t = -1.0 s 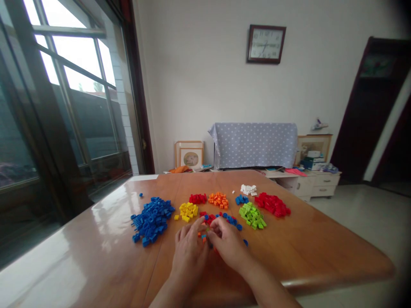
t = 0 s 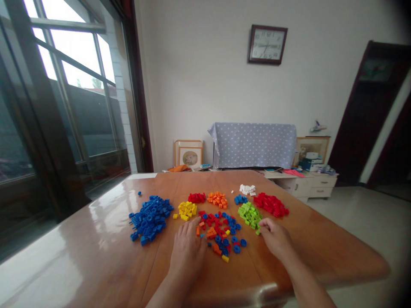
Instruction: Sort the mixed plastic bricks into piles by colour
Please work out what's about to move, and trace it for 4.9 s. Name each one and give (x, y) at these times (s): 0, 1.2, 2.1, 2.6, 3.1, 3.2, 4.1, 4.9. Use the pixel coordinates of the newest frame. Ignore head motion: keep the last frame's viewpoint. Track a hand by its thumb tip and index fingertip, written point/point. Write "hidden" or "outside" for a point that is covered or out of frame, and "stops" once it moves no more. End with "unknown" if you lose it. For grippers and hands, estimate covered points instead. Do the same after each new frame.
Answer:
left hand: (201, 238)/(202, 220) (192, 232)/(191, 220) (205, 210)/(204, 208) unknown
right hand: (261, 227)/(259, 228) (225, 209)/(219, 209) (227, 207)/(220, 207) (228, 206)/(221, 205) (226, 212)/(218, 209) (225, 214)/(217, 210) stops

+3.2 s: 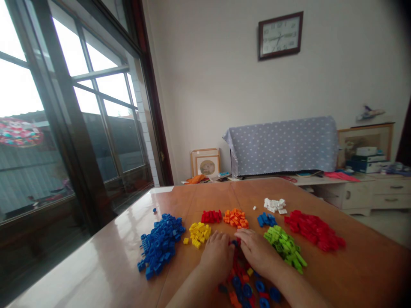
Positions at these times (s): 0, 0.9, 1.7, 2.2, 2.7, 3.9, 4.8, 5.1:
left hand: (232, 244)/(233, 242) (221, 240)/(227, 234) (229, 249)/(238, 241) (217, 232)/(221, 224) (189, 213)/(191, 211) (186, 212)/(191, 217) (214, 234)/(210, 223) (213, 231)/(210, 227)
right hand: (244, 242)/(234, 235) (242, 240)/(232, 235) (240, 242)/(231, 238) (243, 238)/(235, 233) (240, 241)/(234, 237) (239, 240)/(234, 240) (239, 241)/(234, 243) (238, 241)/(233, 244)

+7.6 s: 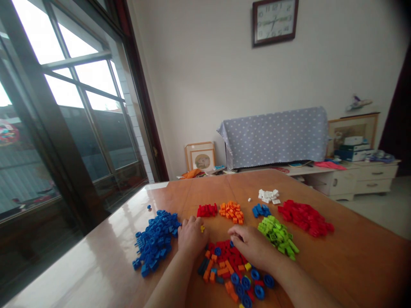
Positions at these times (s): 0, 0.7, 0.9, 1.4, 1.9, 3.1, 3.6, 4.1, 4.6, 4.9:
left hand: (205, 229)/(203, 226) (204, 227)/(205, 224) (204, 227)/(205, 220) (205, 228)/(204, 216) (204, 225)/(203, 213) (175, 208)/(182, 213) (176, 207)/(184, 210) (197, 214)/(201, 220) (194, 220)/(200, 218) (197, 245)/(200, 241)
right hand: (234, 238)/(227, 235) (233, 237)/(228, 238) (233, 237)/(228, 238) (233, 237)/(228, 237) (233, 237)/(228, 239) (233, 235)/(229, 238) (234, 235)/(228, 236) (235, 232)/(230, 233) (239, 228)/(234, 225) (238, 228)/(233, 226)

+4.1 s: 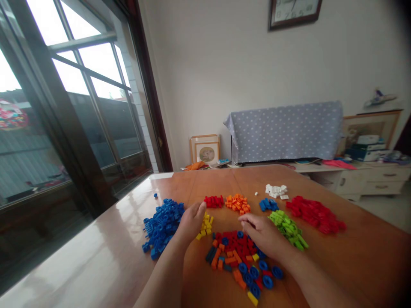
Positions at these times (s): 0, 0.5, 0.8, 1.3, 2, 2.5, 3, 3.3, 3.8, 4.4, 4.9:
small orange brick: (220, 264) (220, 264) (220, 264) (220, 264) (220, 264) (217, 265) (214, 266) (221, 233) (247, 207) (243, 201) (244, 196)
left hand: (206, 204)/(208, 210) (202, 210)/(208, 208) (205, 234)/(208, 230) (201, 243)/(206, 241) (205, 236)/(208, 234) (209, 225)/(210, 228) (210, 222)/(211, 223) (211, 219)/(214, 221) (211, 214)/(213, 216) (208, 211)/(210, 215) (207, 210)/(208, 213)
right hand: (244, 224)/(238, 224) (248, 220)/(242, 217) (246, 220)/(241, 218) (245, 221)/(240, 220) (247, 221)/(242, 219) (217, 261)/(218, 256) (213, 269)/(214, 268) (222, 236)/(221, 235) (245, 202)/(247, 203) (245, 200)/(244, 201) (245, 196)/(243, 193)

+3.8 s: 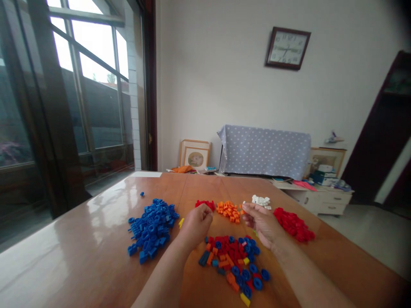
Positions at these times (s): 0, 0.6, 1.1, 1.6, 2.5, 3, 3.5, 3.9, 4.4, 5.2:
small orange brick: (243, 212) (234, 208) (235, 203) hidden hidden hidden hidden hidden hidden hidden
small orange brick: (215, 251) (215, 251) (215, 251) (215, 251) (215, 251) (215, 251) (215, 249) (215, 246) (232, 225) (237, 221)
right hand: (243, 207)/(243, 208) (237, 207)/(236, 208) (237, 202)/(235, 200) (226, 199)/(224, 192) (231, 208)/(228, 211) (220, 248)/(210, 245) (220, 252)/(211, 249) (220, 250)/(214, 250) (233, 226)/(232, 226) (240, 220)/(237, 219)

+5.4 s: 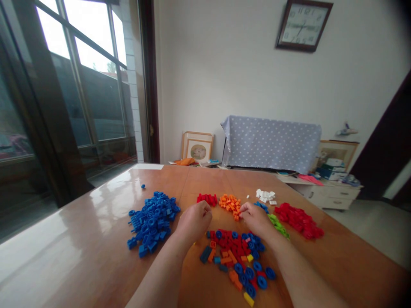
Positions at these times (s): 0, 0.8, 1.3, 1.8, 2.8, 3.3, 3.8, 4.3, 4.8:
small orange brick: (213, 244) (213, 244) (215, 239) (240, 212) hidden hidden hidden hidden hidden
long orange brick: (212, 255) (212, 255) (212, 255) (212, 255) (212, 256) (219, 236) (231, 215) (229, 213) (229, 212)
left hand: (208, 214)/(209, 216) (208, 215)/(209, 216) (207, 214)/(209, 215) (208, 214)/(209, 216) (207, 215)/(209, 216) (208, 214)/(209, 216) (208, 214)/(209, 216) (208, 214)/(209, 216) (208, 224)/(213, 223)
right hand: (244, 214)/(241, 213) (228, 234)/(222, 235) (221, 240)/(216, 239) (242, 215)/(239, 212) (214, 259)/(218, 252) (223, 243)/(222, 235) (238, 214)/(232, 210) (234, 215)/(230, 214) (237, 219)/(233, 220)

